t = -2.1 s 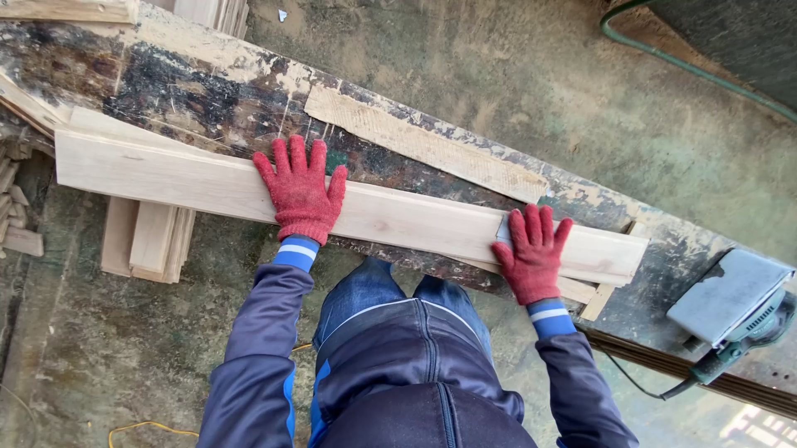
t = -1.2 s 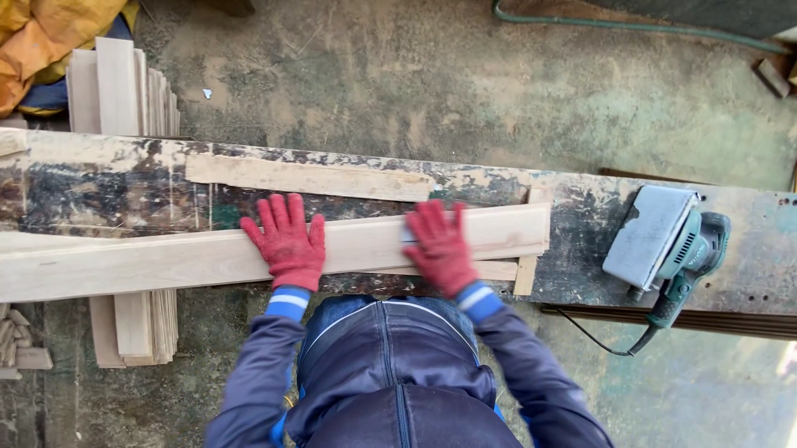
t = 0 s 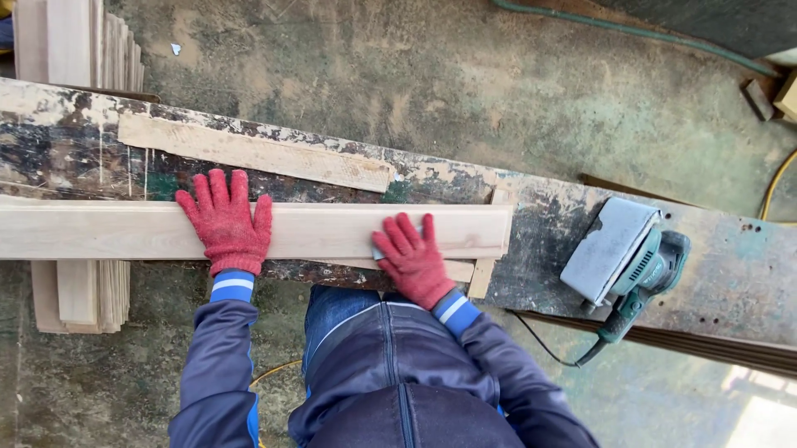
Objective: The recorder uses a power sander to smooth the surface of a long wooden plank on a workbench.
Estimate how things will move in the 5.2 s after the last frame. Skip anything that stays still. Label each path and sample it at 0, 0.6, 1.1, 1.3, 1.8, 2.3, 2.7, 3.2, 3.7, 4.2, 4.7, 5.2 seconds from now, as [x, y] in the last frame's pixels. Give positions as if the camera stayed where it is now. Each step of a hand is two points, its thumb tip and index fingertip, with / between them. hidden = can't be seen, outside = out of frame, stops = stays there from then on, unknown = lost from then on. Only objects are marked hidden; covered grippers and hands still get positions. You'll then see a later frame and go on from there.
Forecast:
long pale wooden plank: [199, 231] [206, 236] [214, 235] [213, 236] [210, 236] [209, 236] [217, 235] [219, 233] [219, 232] [220, 230] [218, 233] [216, 226]
folded gray sandpaper: [382, 250] [504, 243] [520, 282] [547, 258] [529, 221] [529, 229] [484, 236] [431, 250] [364, 253] [417, 240] [480, 217] [498, 216]
left hand: [268, 199]/[238, 175] [338, 210]/[314, 181] [348, 212]/[324, 183] [346, 212]/[321, 183] [346, 212]/[323, 184] [349, 209]/[324, 181] [350, 213]/[324, 184] [348, 211]/[322, 181] [345, 211]/[321, 182] stops
right hand: [375, 263]/[371, 233] [504, 237]/[527, 225] [512, 278]/[536, 268] [538, 244]/[580, 242] [515, 212]/[553, 207] [513, 226]/[550, 214] [462, 256]/[481, 211] [422, 266]/[421, 228] [361, 268]/[353, 229] [405, 250]/[412, 217] [470, 221]/[490, 186] [491, 213]/[518, 189]

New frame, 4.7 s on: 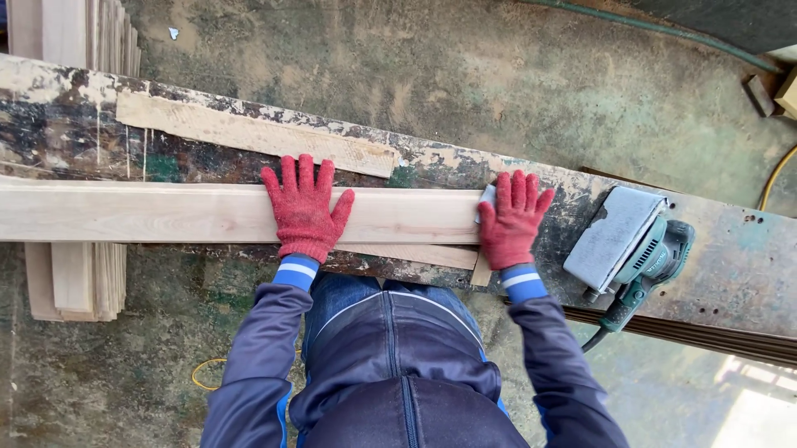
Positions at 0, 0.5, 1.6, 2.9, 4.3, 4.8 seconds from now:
long pale wooden plank: [224, 214] [223, 207] [227, 189] [159, 189] [219, 171] [225, 203]
folded gray sandpaper: [489, 200] [507, 202] [308, 184] [308, 207] [517, 216] [517, 216]
left hand: [353, 192]/[328, 162] [352, 187]/[326, 158] [29, 248]/[46, 253] [68, 200]/[76, 208] [72, 187]/[86, 189] [71, 262]/[82, 249]
right hand: [479, 206]/[500, 170] [499, 198]/[526, 175] [314, 182]/[344, 150] [306, 209]/[325, 174] [475, 215]/[477, 227] [287, 216]/[282, 203]

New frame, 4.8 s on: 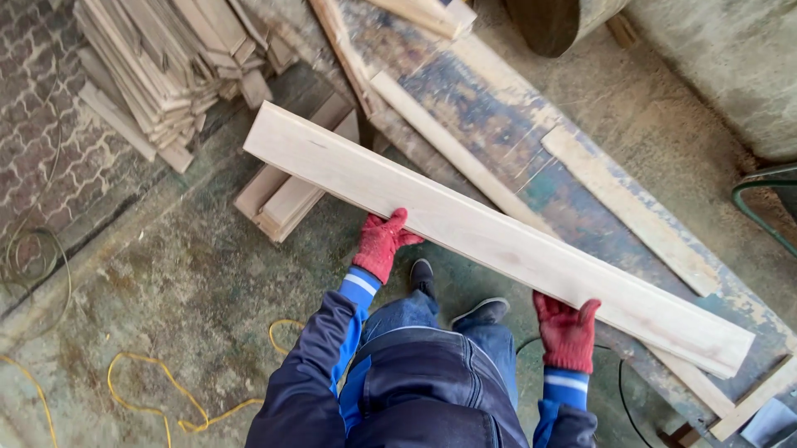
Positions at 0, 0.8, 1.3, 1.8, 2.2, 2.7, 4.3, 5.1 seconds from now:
long pale wooden plank: [492, 239] [386, 348] [204, 335] [234, 255] [270, 208] [321, 194] hidden hidden
left hand: [401, 214]/[398, 205] outside unknown
right hand: [600, 304]/[576, 284] [434, 338]/[425, 332] [266, 263]/[274, 270] [328, 172]/[348, 182] [359, 207]/[376, 201] [388, 258]/[404, 258] [368, 420]/[364, 410] outside

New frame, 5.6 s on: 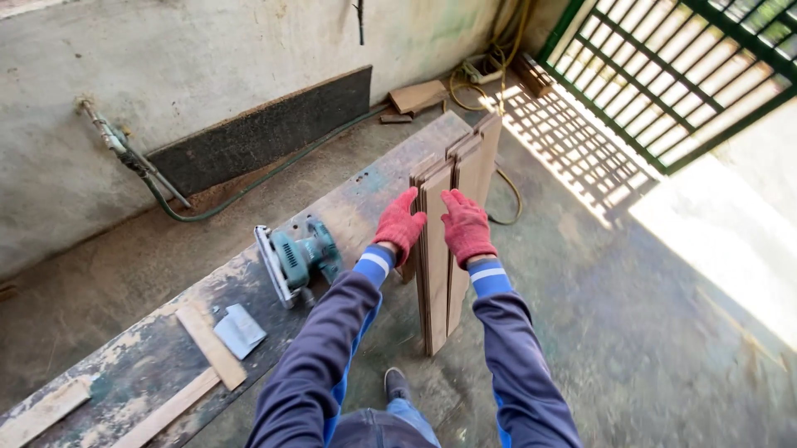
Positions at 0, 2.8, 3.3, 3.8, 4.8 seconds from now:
long pale wooden plank: [436, 255] outside outside outside outside
left hand: [425, 208]/[414, 184] outside outside outside outside
right hand: [445, 216]/[443, 193] [162, 364]/[182, 344] [198, 347]/[224, 314] [106, 398]/[119, 362] [308, 292]/[312, 292]

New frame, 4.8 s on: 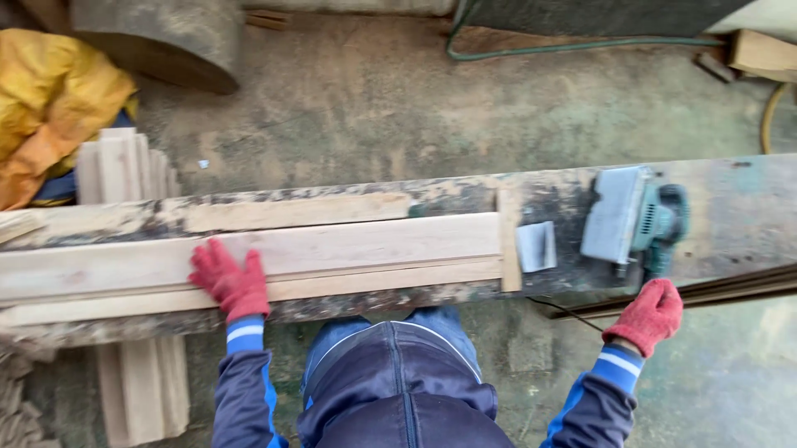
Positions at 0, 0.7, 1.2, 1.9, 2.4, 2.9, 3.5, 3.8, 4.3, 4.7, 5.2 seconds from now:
long pale wooden plank: [237, 258] [270, 249] [272, 252] [254, 245] stops
teal electric power sander: [636, 221] [638, 207] [634, 212] [634, 208] [560, 217] [453, 229] [257, 280] [228, 267] [180, 264] [280, 235] [522, 205]
left hand: [260, 251]/[219, 237] [384, 199]/[378, 190] [382, 204]/[382, 198] [314, 288]/[301, 284] [297, 304]/[283, 299] [349, 422]/[356, 376] [243, 353]/[271, 319] [246, 322]/[256, 299] [233, 341]/[257, 276] [300, 345]/[341, 284] [562, 292]/[566, 263]
right hand: [658, 285]/[652, 283] [675, 232]/[665, 241] [663, 245]/[663, 247] [658, 253]/[634, 236] unknown

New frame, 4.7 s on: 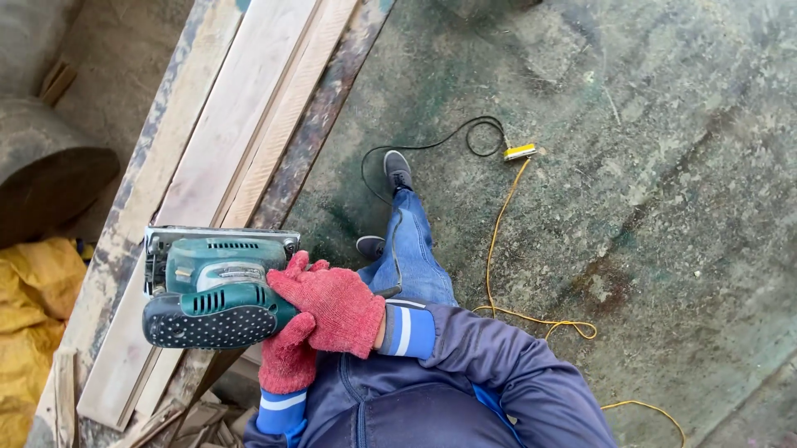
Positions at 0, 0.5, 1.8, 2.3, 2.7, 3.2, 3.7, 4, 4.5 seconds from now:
teal electric power sander: [218, 286] [332, 49] outside stops
yellow power strip: [519, 152] [519, 152] [519, 152] [519, 152] [537, 145] [550, 156] [534, 153] [545, 151] [549, 139]
left hand: [312, 321]/[299, 255] [420, 34]/[401, 16] [406, 9]/[403, 10] [476, 82]/[469, 88] [507, 128]/[497, 134] [541, 153]/[536, 159] [541, 144]/[538, 147] [528, 146]/[526, 151] [515, 124]/[512, 128]
right hand: [295, 318]/[270, 275] [397, 50]/[403, 29] outside [593, 58]/[595, 65] [552, 106]/[550, 112] [528, 127]/[532, 130] [543, 117]/[548, 122] [544, 125]/[548, 129] [541, 126]/[546, 132]

